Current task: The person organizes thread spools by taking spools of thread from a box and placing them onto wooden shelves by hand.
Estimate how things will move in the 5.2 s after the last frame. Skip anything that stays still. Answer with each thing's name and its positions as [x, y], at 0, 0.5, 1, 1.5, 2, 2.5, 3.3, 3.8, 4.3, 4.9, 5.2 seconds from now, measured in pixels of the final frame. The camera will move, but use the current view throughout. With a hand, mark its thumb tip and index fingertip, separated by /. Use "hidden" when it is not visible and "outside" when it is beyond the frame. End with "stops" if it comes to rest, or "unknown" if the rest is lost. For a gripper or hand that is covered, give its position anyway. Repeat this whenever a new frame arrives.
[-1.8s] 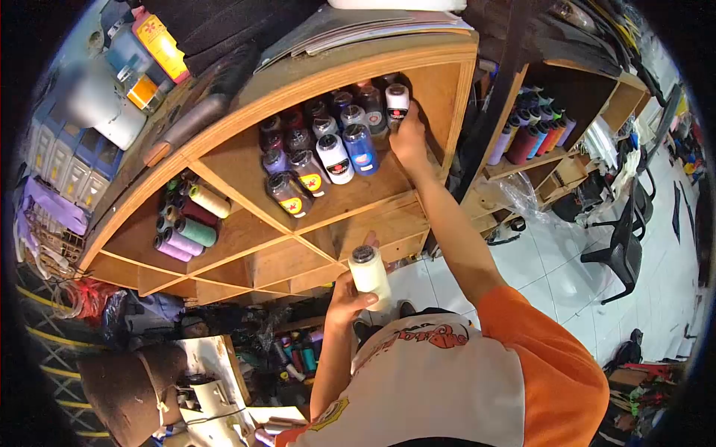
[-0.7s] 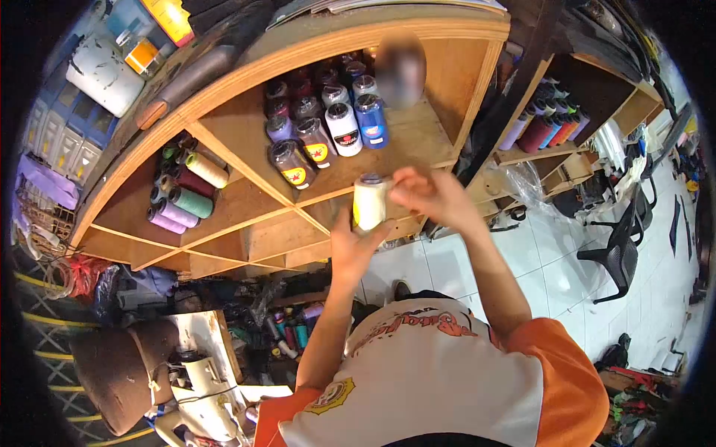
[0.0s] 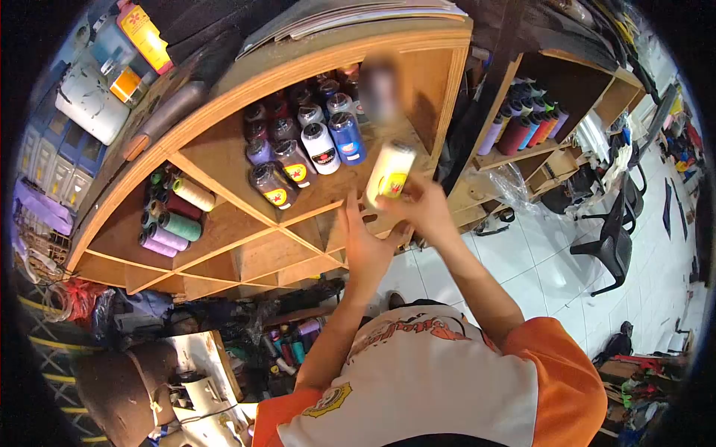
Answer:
cream thread spool with yellow label: [390, 174] [371, 113] stops
lavender thread spool: hidden hidden hidden outside outside outside [393, 395] [228, 342] [213, 344] [220, 329] [209, 286]
pink thread spool: hidden hidden hidden [500, 435] [500, 435] [500, 435] [492, 420] [214, 258] [209, 157] stops
left hand: [400, 224]/[354, 188] [380, 250]/[341, 221] [372, 279]/[366, 255] [383, 369]/[394, 361] [419, 387]/[429, 381] [453, 446]/[458, 435] [400, 391]/[403, 377] [247, 337]/[246, 323] [228, 340]/[227, 328] [235, 329]/[232, 318] [235, 290]/[213, 270]
right hand: [380, 203]/[388, 176] [372, 131]/[382, 106] [448, 204]/[452, 188] [462, 427]/[470, 427] outside outside/[469, 442] [498, 423]/[493, 427] [209, 275]/[218, 241] [206, 167]/[211, 145] [209, 186]/[217, 166] [218, 292]/[224, 269]

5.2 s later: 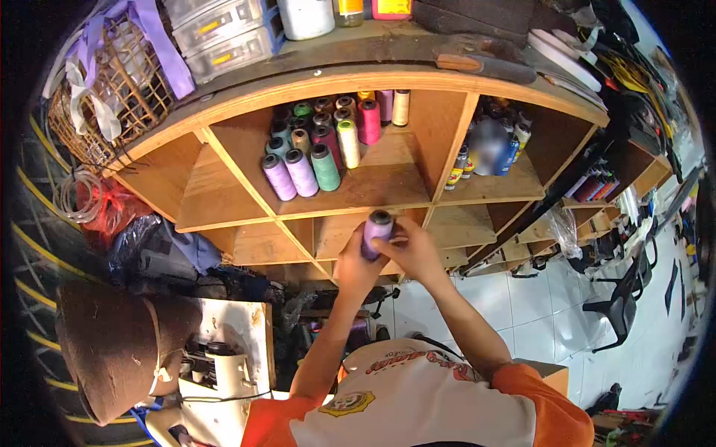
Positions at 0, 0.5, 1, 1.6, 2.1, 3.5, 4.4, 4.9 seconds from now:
lavender thread spool: [376, 235] [391, 119] stops
pale mint thread spool: outside outside outside outside outside [490, 389] [419, 336] [402, 336]
pink thread spool: [506, 445] [506, 445] [506, 445] [506, 445] [506, 445] [534, 413] [442, 191] [402, 135]
left hand: [390, 250]/[367, 223] [387, 273]/[350, 240] [372, 278]/[347, 249] [487, 341]/[496, 336] [525, 430]/[532, 427] [488, 391]/[495, 377] [416, 346]/[418, 319] [401, 344]/[397, 319]
right hand: [374, 246]/[382, 225] [390, 117]/[400, 107] [392, 127]/[400, 116] [527, 382]/[528, 377] outside [548, 408]/[546, 397] [443, 199]/[453, 166] [397, 115]/[397, 111]

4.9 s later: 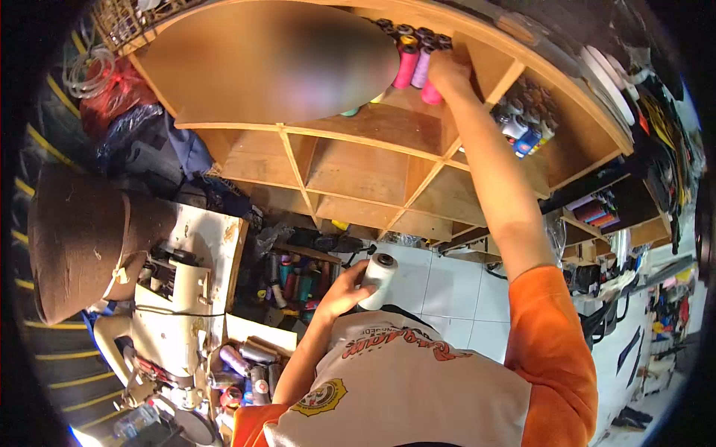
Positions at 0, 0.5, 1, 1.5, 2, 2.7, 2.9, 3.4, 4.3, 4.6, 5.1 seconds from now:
pale mint thread spool: [377, 282] [361, 246] [391, 159] [404, 78] stops
navy thread spool: [429, 422] [429, 422] [429, 422] [429, 422] [429, 422] [429, 422] [429, 422] [433, 415] [462, 363] [416, 288] [365, 242]
dark brown thread spool: hidden hidden hidden hidden hidden hidden [421, 431] [423, 428] [427, 422] [479, 374] [433, 106]
left hand: [374, 290]/[376, 263] [364, 254]/[358, 231] [392, 187]/[363, 154] [394, 309]/[395, 286] [392, 328]/[397, 305] [441, 407]/[442, 402] [446, 422]/[446, 419] [433, 420]/[442, 406] [473, 370]/[469, 357] [423, 289]/[419, 274] [370, 241]/[365, 229]
right hand: [435, 67]/[435, 64] [405, 109]/[416, 100] [388, 190]/[398, 169] [398, 88]/[407, 81] [407, 168]/[411, 159] [464, 438]/[466, 438] [439, 432]/[437, 434] [449, 426]/[444, 426] [423, 426]/[432, 419] [482, 381]/[487, 365] [425, 109]/[447, 99]

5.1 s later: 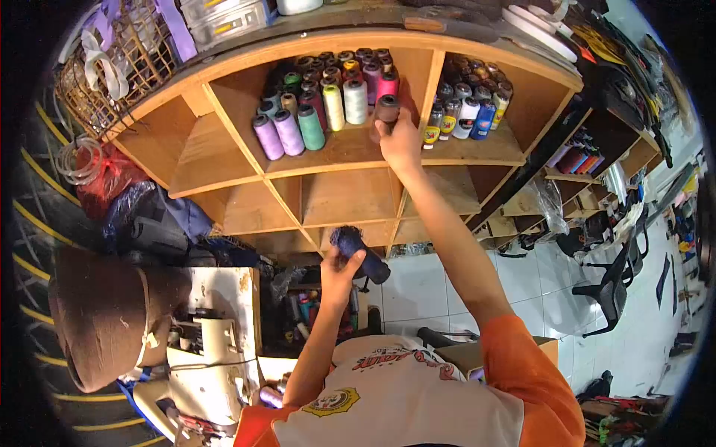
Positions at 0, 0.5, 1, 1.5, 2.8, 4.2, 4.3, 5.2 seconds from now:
navy thread spool: [360, 255] [360, 248] [364, 132] [393, 106] stops
dark brown thread spool: [384, 117] [379, 100] stops
dark gray wrapped thread spool: hidden hidden hidden hidden [292, 397] [286, 400] [286, 401] [265, 402]
left hand: [362, 252]/[356, 243] [362, 243]/[356, 234] [375, 134]/[356, 127] [397, 130]/[383, 120] [309, 367]/[298, 373] [319, 401]/[296, 411] [326, 402]/[299, 409] [293, 409]/[291, 404]
right hand: [378, 122]/[394, 107] [371, 108]/[390, 95] [402, 194]/[405, 184] [457, 306]/[458, 299] [381, 267]/[379, 268] [287, 394]/[286, 374] [287, 393]/[287, 375] [262, 382]/[267, 386]

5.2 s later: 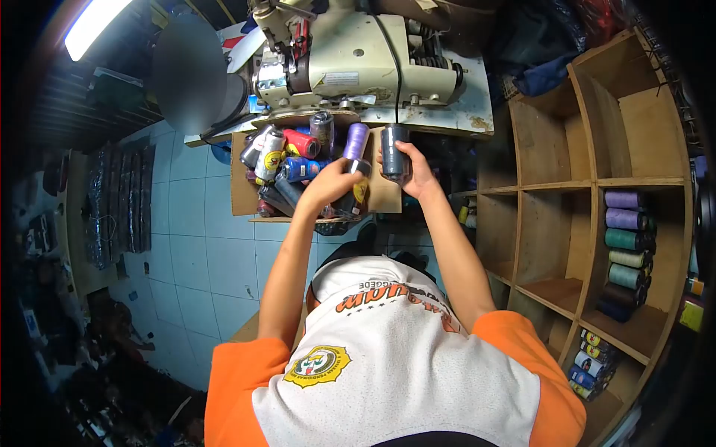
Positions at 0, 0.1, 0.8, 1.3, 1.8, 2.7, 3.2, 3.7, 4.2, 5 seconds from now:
dark gray wrapped thread spool: [394, 152] [386, 152] [275, 197] [259, 207] [258, 219] [349, 175] [432, 204] [575, 360] [562, 410] [565, 390]
black thread spool with yellow label: [355, 187] [341, 178] [262, 228] [252, 240] [251, 248] [320, 190] [370, 205] [536, 328] [527, 388] [529, 364]
purple wrapped thread spool: [356, 142] [356, 142] [350, 152] [376, 152] [355, 178] [458, 263] [473, 288] [509, 376] [527, 424] [575, 400]
gray thread spool with white label: hidden hidden [344, 187] [344, 187] [338, 186] [455, 234] [477, 258] [522, 370] [516, 398] [516, 377]
left hand: [361, 176]/[357, 169] [339, 164]/[351, 163] [229, 218]/[263, 198] [221, 233]/[251, 211] [223, 243]/[250, 218] [308, 166]/[333, 162] [357, 186]/[390, 183] [550, 322]/[547, 321] [523, 397]/[528, 387] [522, 372]/[531, 365]
right hand: [399, 141]/[385, 143] [391, 140]/[376, 144] [352, 154]/[335, 140] [360, 164]/[366, 140] [358, 195]/[353, 173] [455, 254]/[465, 237] [473, 282]/[488, 260] [503, 387]/[523, 373] [530, 425]/[544, 415] [578, 405]/[586, 403]

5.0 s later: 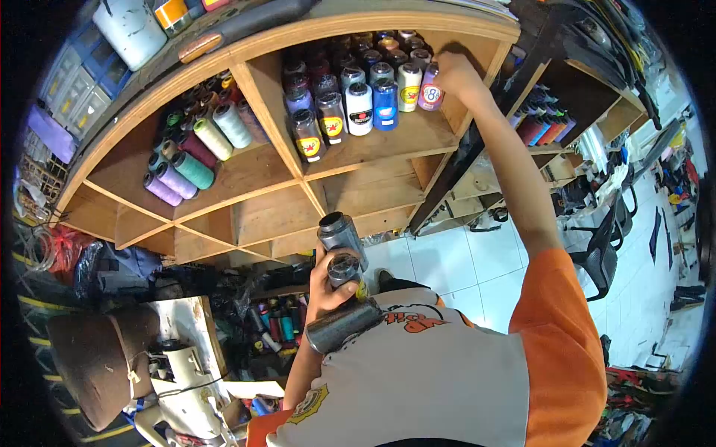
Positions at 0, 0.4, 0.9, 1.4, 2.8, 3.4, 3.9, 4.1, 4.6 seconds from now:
dark gray wrapped thread spool: [341, 238] [346, 233] [348, 233] [352, 240] [365, 212] [392, 211] [414, 107] stops
black thread spool with yellow label: [347, 275] [353, 269] [356, 259] [361, 274] [362, 258] [354, 245] [363, 256] [359, 260] [370, 239]
gray thread spool with white label: [345, 324] [349, 319] [355, 304] [435, 144] [434, 109] stops
left hand: [355, 288]/[353, 261] [361, 282]/[359, 256] [364, 264]/[363, 246] [360, 263]/[358, 250] [345, 258]/[364, 227] [328, 225]/[356, 212] [347, 244]/[368, 219] [344, 248]/[362, 229] [358, 224]/[368, 207]
right hand: [437, 78]/[432, 61] [437, 75]/[429, 56] [385, 310]/[367, 282] [445, 142]/[442, 112] [387, 242]/[381, 205] [408, 220]/[404, 186] [417, 106]/[409, 78] [416, 106]/[408, 80] [423, 107]/[419, 79]

